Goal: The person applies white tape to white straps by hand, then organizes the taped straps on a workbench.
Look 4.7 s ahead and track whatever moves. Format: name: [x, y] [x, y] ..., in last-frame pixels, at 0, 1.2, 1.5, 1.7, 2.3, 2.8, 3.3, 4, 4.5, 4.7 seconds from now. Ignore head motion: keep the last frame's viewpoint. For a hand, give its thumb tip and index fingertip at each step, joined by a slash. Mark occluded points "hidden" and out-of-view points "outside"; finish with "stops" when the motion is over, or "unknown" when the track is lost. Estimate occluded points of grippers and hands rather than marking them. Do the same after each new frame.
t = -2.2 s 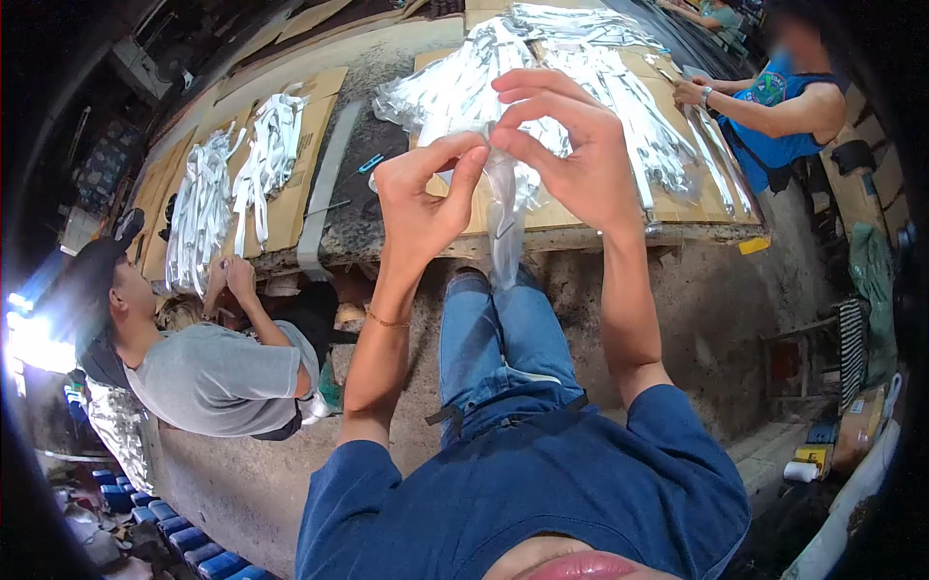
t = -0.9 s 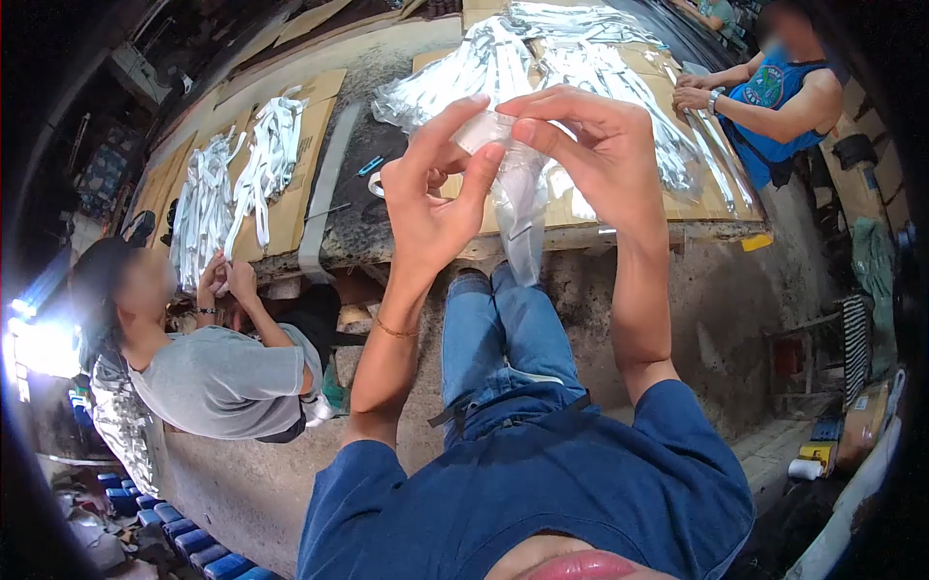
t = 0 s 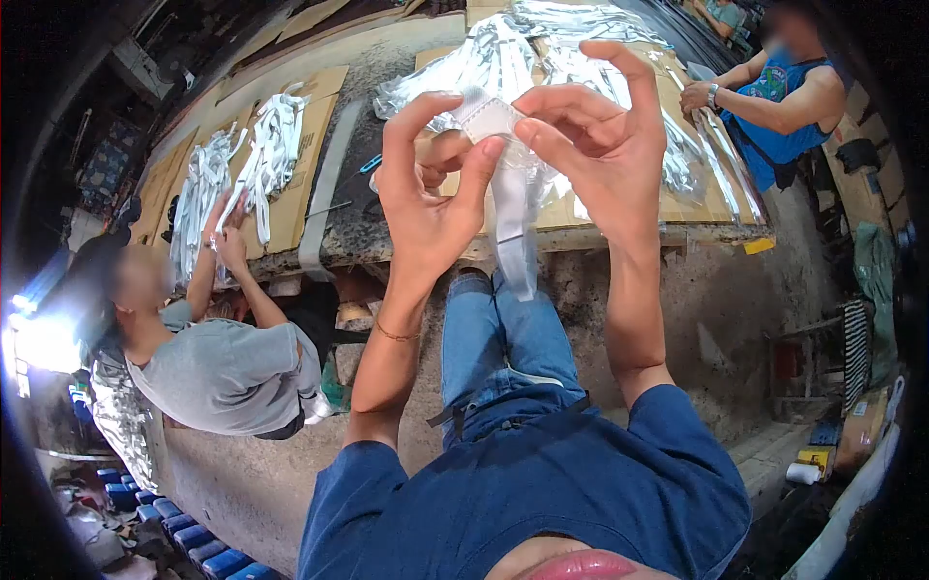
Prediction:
white suspender straps in clear plastic: [508, 162] [512, 121] [496, 111] [493, 78] [487, 108] [479, 120] [487, 141] [476, 113] [488, 186] [488, 186]
roll of white tape: [374, 183] [374, 183] [374, 183] [374, 183] [374, 183] [374, 183] [374, 183] [374, 183] [398, 176] [396, 181]
left hand: [493, 141]/[448, 97] [498, 115]/[495, 116] [487, 75]/[500, 54] [483, 45]/[481, 43] [473, 76]/[464, 81] [372, 178]/[368, 164] [453, 203]/[443, 185] [459, 203]/[457, 194] [403, 184]/[396, 176] [399, 186]/[394, 182]
right hand: [527, 121]/[529, 104] [507, 110]/[505, 103] [498, 93]/[512, 86] [501, 71]/[500, 59] [544, 194]/[547, 186] [480, 179]/[480, 168] [499, 159]/[500, 146] [486, 53]/[495, 48] [424, 186]/[415, 184] [422, 182]/[415, 181]

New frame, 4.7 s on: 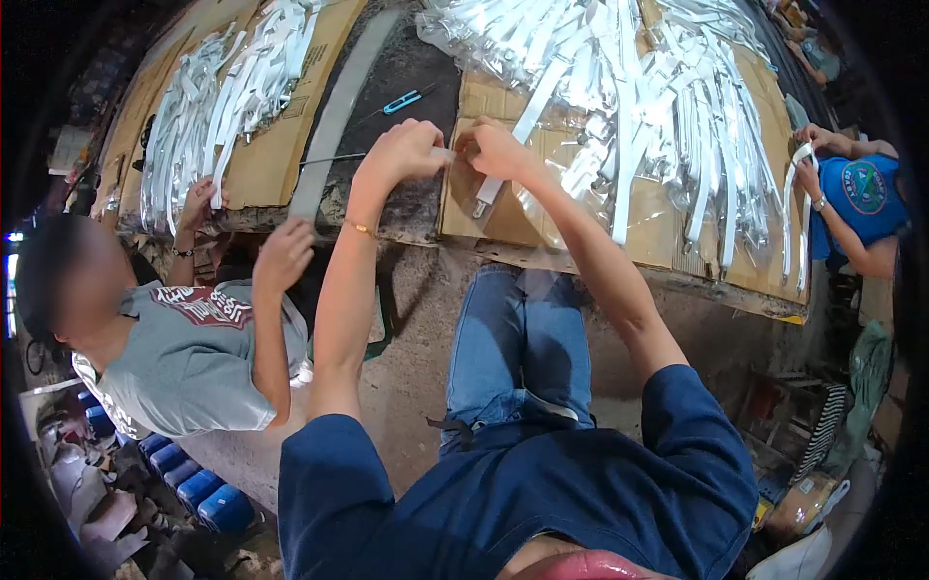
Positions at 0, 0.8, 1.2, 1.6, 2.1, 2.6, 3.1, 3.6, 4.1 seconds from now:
roll of white tape: [441, 155] [489, 372] [484, 350] [480, 332] [476, 310] [479, 304] [477, 308] [481, 327] [497, 321]
left hand: [443, 160]/[435, 149] [501, 391]/[493, 377] [518, 330]/[503, 323] [520, 316]/[500, 312] [520, 309]/[514, 302] [520, 308]/[514, 301] [515, 317]/[512, 309] [495, 323]/[487, 316] [502, 319]/[494, 291]
right hand: [474, 154]/[463, 149] [535, 370]/[534, 365] [538, 315]/[536, 312] [533, 311]/[531, 315] [538, 305]/[536, 307] [540, 306]/[539, 307] [540, 316]/[540, 314] [582, 314]/[579, 304] [521, 300]/[538, 265]

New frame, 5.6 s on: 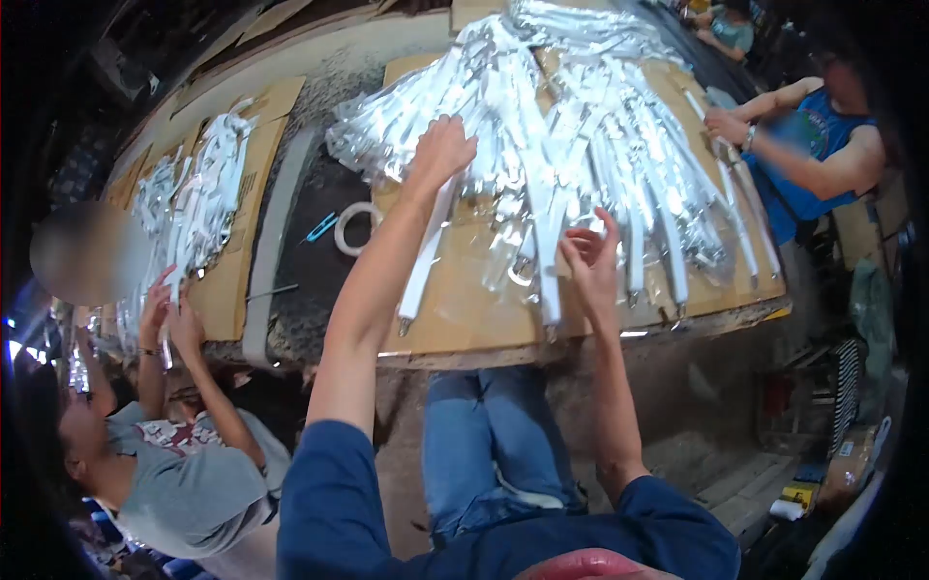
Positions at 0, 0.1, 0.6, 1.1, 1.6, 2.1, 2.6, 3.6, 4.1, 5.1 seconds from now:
white suspender straps in clear plastic: [491, 171] [510, 142] [501, 120] [550, 123] [598, 146] [648, 198] [654, 219] [617, 247] [587, 267] [569, 277]
left hand: [473, 136]/[458, 133] [493, 108]/[475, 105] [506, 76]/[501, 73] [571, 51]/[568, 50] unknown
right hand: [565, 241]/[591, 212] [558, 230]/[588, 190] [564, 97]/[605, 63] [635, 41]/outside unknown

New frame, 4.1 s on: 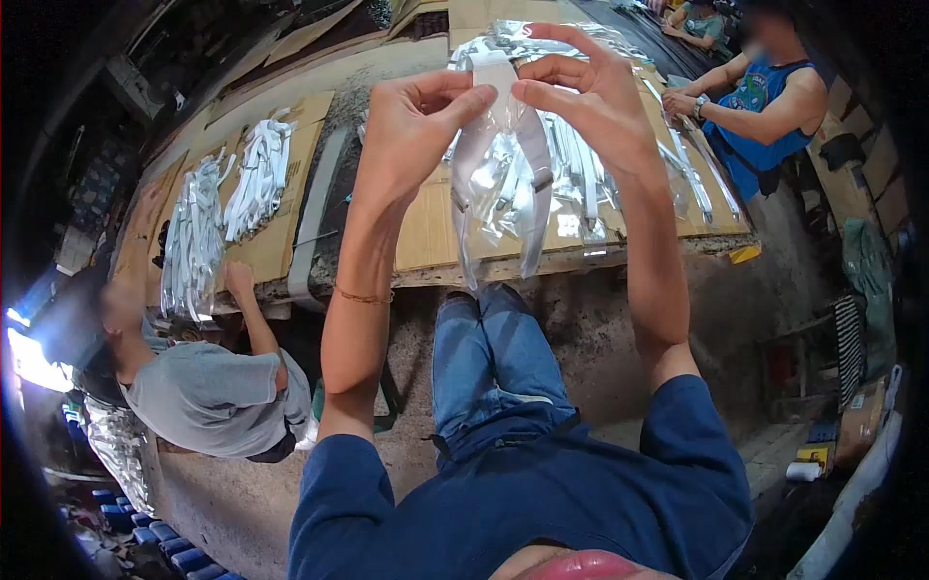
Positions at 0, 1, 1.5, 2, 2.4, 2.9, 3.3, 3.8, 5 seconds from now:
white suspender straps in clear plastic: [499, 138] [492, 142] [488, 139] [489, 140] [486, 145] [482, 165] [483, 172] [479, 168] [480, 179]
left hand: [487, 93]/[481, 87] [469, 118]/[465, 114] [452, 95]/[448, 94] [461, 113]/[462, 108] [469, 99]/[450, 79] [473, 129]/[486, 96] [471, 126]/[486, 102] [462, 120]/[466, 107] [455, 158]/[482, 137]
right hand: [513, 90]/[518, 35] [501, 90]/[530, 34] [489, 91]/[521, 32] [484, 95]/[516, 39] [481, 96]/[501, 37] [478, 103]/[475, 65] [479, 89]/[473, 73] [492, 86]/[501, 36] [504, 121]/[534, 65]

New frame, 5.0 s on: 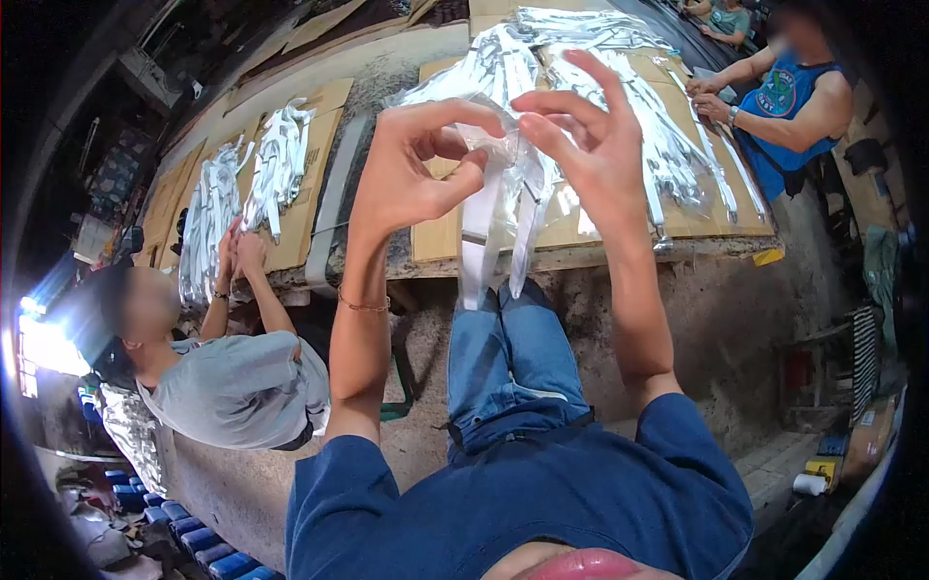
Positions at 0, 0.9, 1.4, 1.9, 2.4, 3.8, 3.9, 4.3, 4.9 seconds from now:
white suspender straps in clear plastic: [496, 181] [492, 163] [481, 173] [463, 172] [469, 177] [473, 180] [477, 179] [474, 160] [486, 135]
left hand: [470, 158]/[499, 136] [452, 112]/[436, 73] [447, 139]/[483, 108] [440, 130]/[461, 114] [443, 125]/[466, 106] [452, 127]/[470, 109] [457, 130]/[475, 120] [491, 133]/[440, 51] [475, 117]/[471, 100]
right hand: [523, 119]/[555, 59] [505, 104]/[535, 31] [494, 118]/[516, 31] [581, 71]/[566, 59] [489, 129]/[488, 121] [498, 119]/[500, 99] [494, 120]/[499, 104] [494, 121]/[496, 127] [498, 95]/[495, 101]

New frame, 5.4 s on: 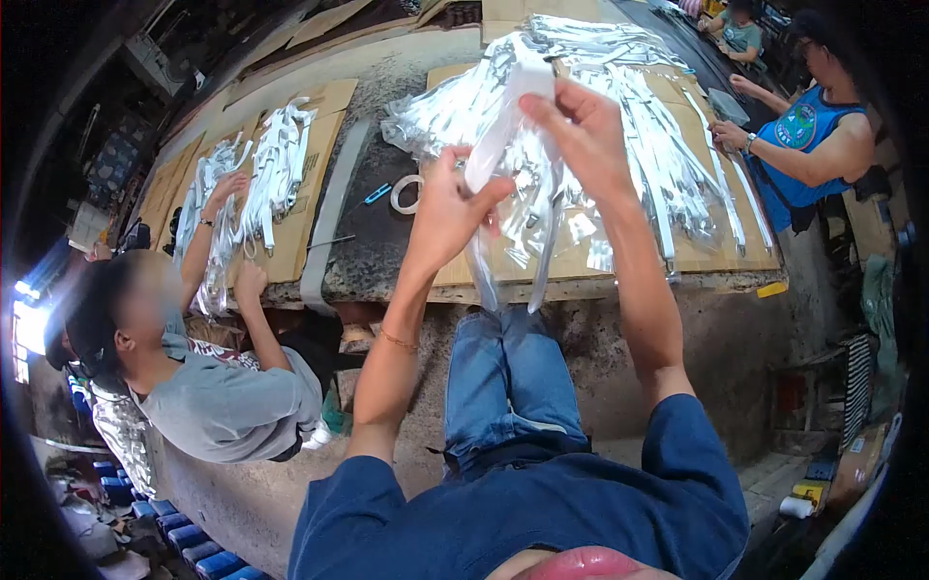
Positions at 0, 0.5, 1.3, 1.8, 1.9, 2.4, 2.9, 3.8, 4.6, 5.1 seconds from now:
white suspender straps in clear plastic: [515, 157] [508, 121] [511, 190] stops
left hand: [502, 178]/[489, 170] [473, 282]/[478, 287] [458, 357]/[455, 353] [466, 361]/[455, 356] [464, 364]/[454, 358] [426, 380]/[418, 373] [451, 385]/[442, 378] [459, 368]/[450, 361] [444, 324]/[433, 311] [465, 337]/[450, 317]
right hand: [521, 103]/[517, 104] [529, 15]/[529, 16] [510, 346]/[515, 338] [498, 326]/[504, 323] [502, 323]/[509, 321] [533, 347]/[538, 347] [514, 328]/[522, 331] [493, 334]/[502, 337] [516, 339]/[521, 343] [498, 334]/[504, 338]

